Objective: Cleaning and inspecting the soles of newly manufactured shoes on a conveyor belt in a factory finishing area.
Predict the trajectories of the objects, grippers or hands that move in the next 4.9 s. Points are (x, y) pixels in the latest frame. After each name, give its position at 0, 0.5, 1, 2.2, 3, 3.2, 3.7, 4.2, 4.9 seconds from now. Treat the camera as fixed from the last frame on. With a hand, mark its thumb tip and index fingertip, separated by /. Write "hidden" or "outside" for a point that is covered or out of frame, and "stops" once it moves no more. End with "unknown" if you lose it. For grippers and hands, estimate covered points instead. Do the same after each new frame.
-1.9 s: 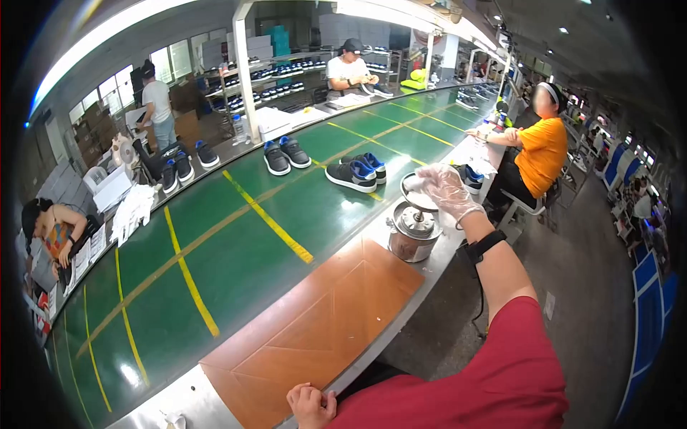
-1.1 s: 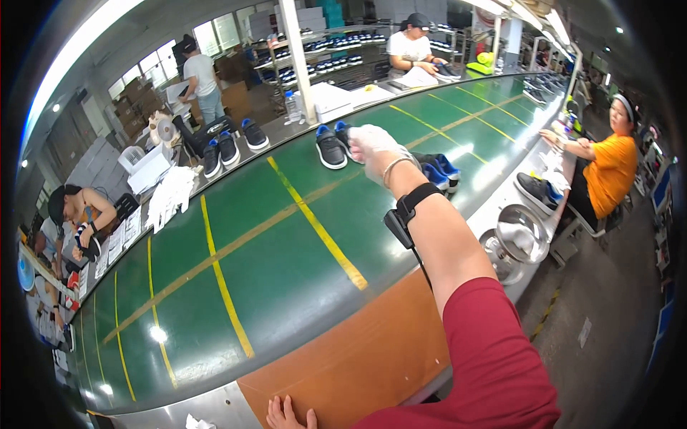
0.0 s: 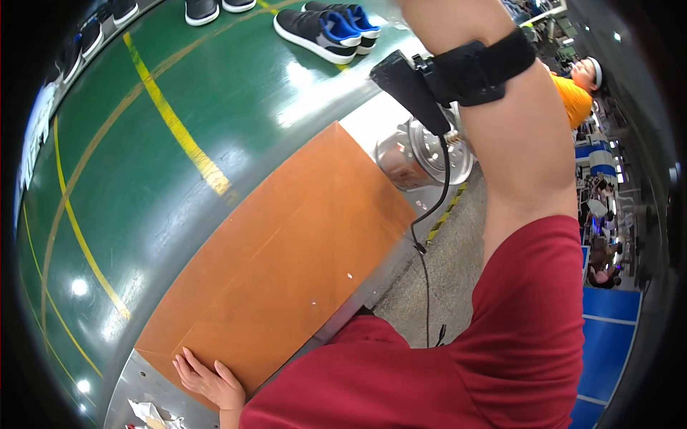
black sneaker with blue lining: (201, 11) (201, 11) (201, 11) (201, 11) (170, 218) (147, 212) (154, 239) (231, 234) (219, 250)
black sneaker with blue lining: (238, 4) (238, 4) (238, 4) outside (132, 183) (126, 176) (123, 225) (178, 313) (186, 325)
left hand: (215, 361)/(183, 350) (211, 349)/(183, 336) (237, 354)/(203, 343) (268, 364)/(234, 359) (125, 277)/(101, 251) (106, 236)/(98, 206) (129, 296)/(120, 278) (212, 352)/(196, 345) (255, 355)/(235, 357)

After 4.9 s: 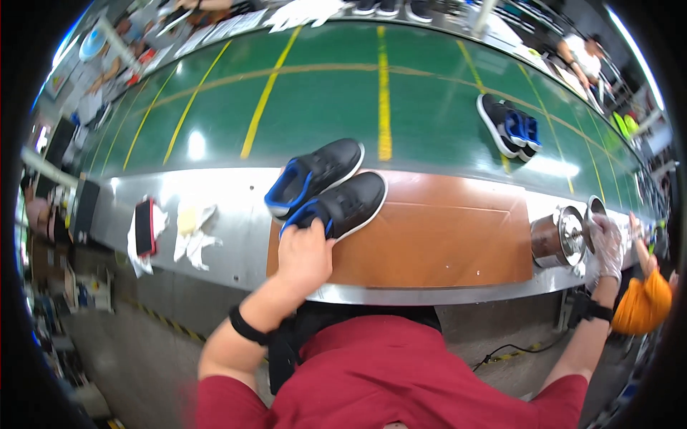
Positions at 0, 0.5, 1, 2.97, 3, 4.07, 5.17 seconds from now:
black sneaker with blue lining: (341, 207) (364, 211) (367, 217) (382, 195) (380, 194) (388, 192) (387, 190)
small white cleaning cloth: hidden (537, 197) (373, 230) (391, 246) (387, 252) (400, 281) (408, 273)
left hand: (329, 244)/(318, 228) (332, 205)/(349, 207) (347, 215)/(372, 215) (352, 188)/(378, 185) (350, 187)/(377, 184) (355, 183)/(377, 185) (344, 181)/(375, 180)
right hand: (594, 224)/(596, 220) (547, 215)/(548, 198) (394, 248)/(378, 228) (406, 258)/(405, 237) (404, 268)/(399, 251) (419, 289)/(405, 273) (432, 281)/(421, 264)

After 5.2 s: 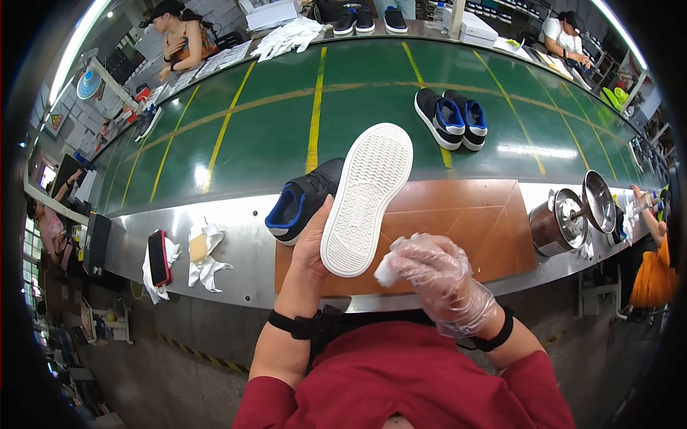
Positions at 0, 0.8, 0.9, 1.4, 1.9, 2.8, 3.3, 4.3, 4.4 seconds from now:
black sneaker with blue lining: (366, 199) (377, 215) (382, 222) (394, 226) (390, 243) stops
black sneaker with blue lining: (303, 201) (303, 201) (303, 201) (303, 201) (306, 192) (340, 211) (332, 200) (333, 200) (332, 206)
small white cleaning cloth: (386, 271) (325, 247) (354, 200) (461, 178) (444, 191) (296, 240) (299, 291) (308, 302) (311, 297)
left hand: (325, 196)/(353, 192) (332, 220)/(362, 211) (334, 222)/(363, 213) (387, 265)/(383, 243) (298, 202)/(269, 184) (303, 215)/(317, 208) (299, 205)/(316, 201) stops
right hand: (413, 278)/(395, 262) (360, 276)/(328, 249) (381, 238)/(353, 209) (475, 186)/(467, 169) (459, 202)/(450, 181) (330, 257)/(301, 241) (333, 310)/(303, 296) (339, 308)/(305, 295) (343, 311)/(312, 300)

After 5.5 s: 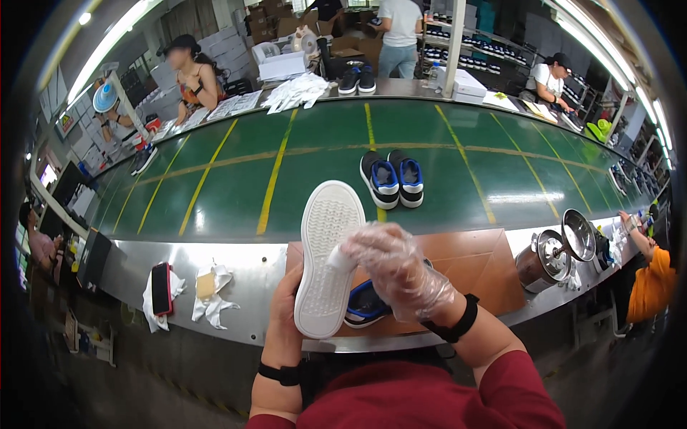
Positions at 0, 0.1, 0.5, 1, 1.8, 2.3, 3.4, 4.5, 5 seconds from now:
black sneaker with blue lining: (370, 302) (370, 302) (370, 302) (370, 302) (370, 302) (370, 302) (370, 302) (370, 302) (278, 182)
black sneaker with blue lining: (327, 257) (336, 265) (339, 273) (326, 245) (330, 244) (304, 250) (330, 255) (364, 261) (249, 194)
small white cleaning cloth: (340, 258) (356, 223) (342, 206) (313, 328) (306, 318) (360, 300) (345, 207) (434, 269) (456, 248)
left hand: (302, 264)/(324, 255) (306, 267)/(328, 259) (313, 269)/(326, 258) (294, 249)/(308, 244) (298, 248)/(315, 246) (280, 264)/(299, 253) (298, 257)/(319, 250) (363, 291)/(375, 263) (256, 200)/(251, 185)
right hand: (367, 263)/(349, 249) (374, 226)/(363, 212) (364, 212)/(350, 198) (339, 350)/(317, 340) (353, 343)/(321, 334) (384, 309)/(364, 302) (358, 225)/(348, 206) (452, 274)/(442, 259) (466, 251)/(462, 241)

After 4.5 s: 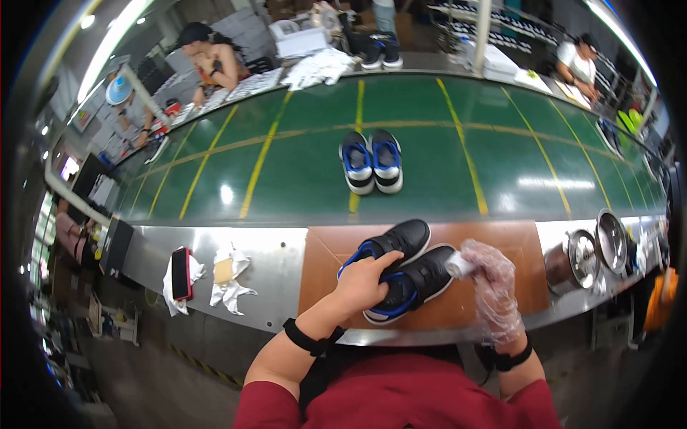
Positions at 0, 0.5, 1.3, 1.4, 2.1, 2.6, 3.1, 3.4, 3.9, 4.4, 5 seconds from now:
black sneaker with blue lining: (413, 284) (296, 161) (314, 117) (310, 117) (280, 120) (279, 129) stops
black sneaker with blue lining: (386, 249) (269, 172) (289, 120) (285, 127) (300, 122) (310, 125) stops
black sneaker with blue lining: (385, 161) (385, 161) (385, 161) (385, 161) (385, 161) (371, 165) (404, 194) (436, 259) (418, 257) (442, 277) (442, 278)
black sneaker with blue lining: (356, 162) (356, 162) (356, 162) (356, 162) (356, 162) (344, 142) (386, 170) (422, 233) (404, 242) stops
small white cleaning cloth: (458, 265) (484, 241) (484, 226) (486, 227) (492, 222) (490, 223) (596, 211) (600, 231) (595, 226) (453, 305) (410, 318)
left hand: (383, 282)/(397, 253) (276, 184)/(269, 168) (310, 140)/(297, 132) (307, 141)/(291, 132) (272, 89)/(275, 100) (374, 202)/(364, 178) (385, 239)/(373, 211) (397, 304)/(396, 276) (407, 295)/(395, 280) (412, 271)/(430, 275) (408, 278)/(423, 284)
right hand: (477, 270)/(468, 256) (494, 244)/(490, 234) (491, 226)/(491, 216) (491, 226)/(491, 216) (497, 221)/(496, 213) (501, 226)/(497, 213) (603, 229)/(603, 213) (607, 238)/(606, 233) (599, 233)/(597, 228) (469, 312)/(461, 297) (427, 320)/(416, 308)

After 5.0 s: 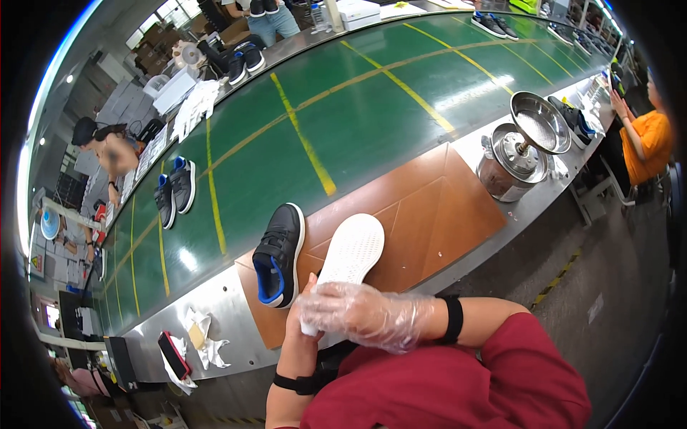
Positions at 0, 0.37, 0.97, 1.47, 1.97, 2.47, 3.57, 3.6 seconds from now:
black sneaker with blue lining: (346, 263) (341, 271) (329, 235) (329, 224) (316, 233) (321, 265) (387, 235) (376, 250)
small white cleaning cloth: (309, 323) (367, 196) (330, 273) (294, 295) (351, 296) (315, 206) (431, 226) (431, 225)
left hand: (312, 278)/(334, 275) (303, 273)/(329, 269) (290, 244)/(316, 231) (297, 236)/(321, 227) (281, 240)/(312, 227) (285, 271)/(311, 262) (378, 269)/(371, 249) (355, 264)/(343, 244)
right hand: (332, 316)/(307, 313) (377, 203)/(363, 199) (356, 272)/(340, 267) (324, 291)/(294, 289) (375, 306)/(352, 296) (340, 217)/(317, 208) (439, 230)/(433, 205) (436, 231)/(430, 206)

